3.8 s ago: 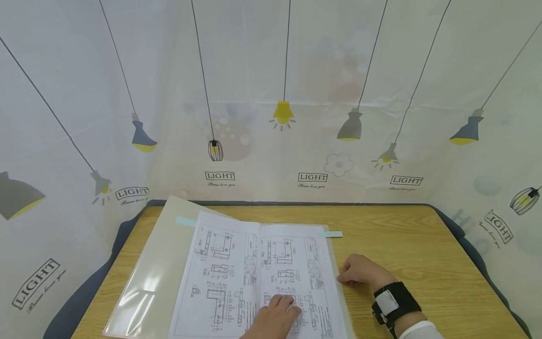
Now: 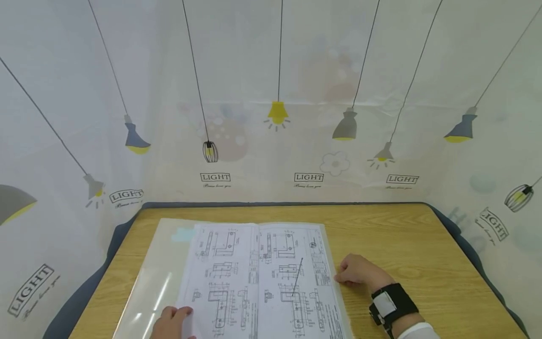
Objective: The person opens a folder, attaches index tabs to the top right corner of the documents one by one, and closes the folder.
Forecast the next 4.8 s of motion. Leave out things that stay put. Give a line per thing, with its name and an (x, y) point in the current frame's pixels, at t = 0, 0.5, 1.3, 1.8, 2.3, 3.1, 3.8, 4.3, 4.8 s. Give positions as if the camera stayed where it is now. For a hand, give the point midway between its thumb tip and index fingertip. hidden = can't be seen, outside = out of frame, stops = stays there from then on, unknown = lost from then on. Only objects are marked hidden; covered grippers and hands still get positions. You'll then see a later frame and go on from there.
right hand: (337, 275) (337, 275) (337, 274) (337, 274) (337, 274) (335, 273) outside outside unknown

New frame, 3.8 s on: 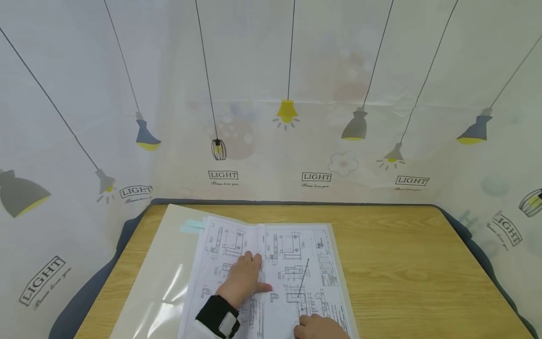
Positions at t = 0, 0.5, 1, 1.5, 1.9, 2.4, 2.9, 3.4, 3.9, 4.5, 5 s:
pad of light blue index tabs: hidden hidden hidden (302, 322) (300, 305) (296, 305) (296, 304) (295, 307) (294, 311) stops
left hand: (268, 271) (268, 272) (268, 272) (282, 291) (289, 296) (288, 298) (288, 298) (289, 298) (290, 301) stops

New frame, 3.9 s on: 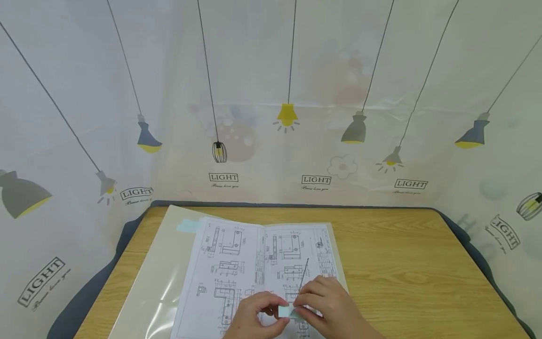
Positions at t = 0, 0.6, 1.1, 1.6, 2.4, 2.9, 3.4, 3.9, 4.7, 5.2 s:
light blue index tab: hidden hidden (296, 304) (306, 291) (322, 273) (322, 273) (325, 273) (331, 272) (333, 274) (336, 242)
right hand: (293, 301) (293, 297) (292, 294) (301, 285) (316, 269) (316, 271) (319, 268) (325, 268) (324, 266) (328, 236)

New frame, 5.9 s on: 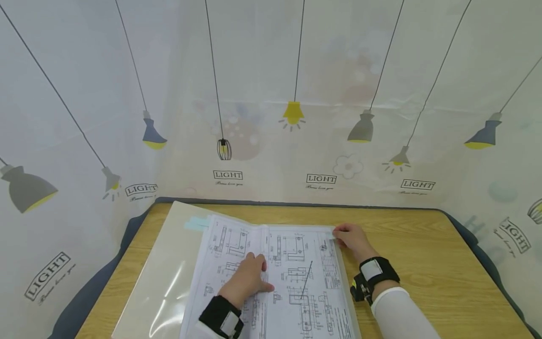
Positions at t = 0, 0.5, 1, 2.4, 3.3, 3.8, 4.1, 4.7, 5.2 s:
left hand: (271, 275) (271, 275) (270, 275) (270, 275) (272, 275) (302, 256) (319, 250) (335, 246) (332, 244)
right hand: (331, 229) (330, 231) (329, 233) (334, 235) (341, 239) stops

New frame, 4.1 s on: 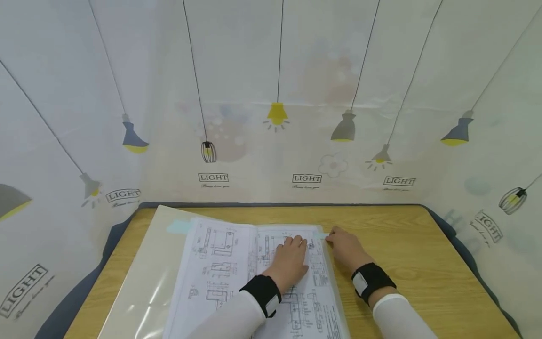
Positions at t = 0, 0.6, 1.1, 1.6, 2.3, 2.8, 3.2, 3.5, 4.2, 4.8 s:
left hand: (306, 249) (322, 244) (319, 242) (320, 243) (319, 244) (315, 248) (292, 259) (267, 263) (254, 273) (253, 275)

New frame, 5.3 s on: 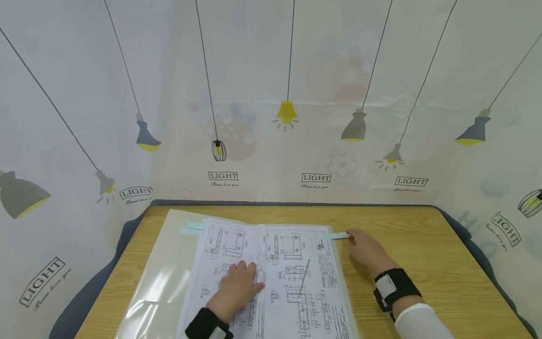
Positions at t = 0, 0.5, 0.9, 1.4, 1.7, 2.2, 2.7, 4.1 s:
left hand: (262, 274) (261, 273) (262, 274) (261, 274) (258, 277) (194, 254) (149, 276) (177, 249)
right hand: (344, 235) (344, 260) (343, 275) stops

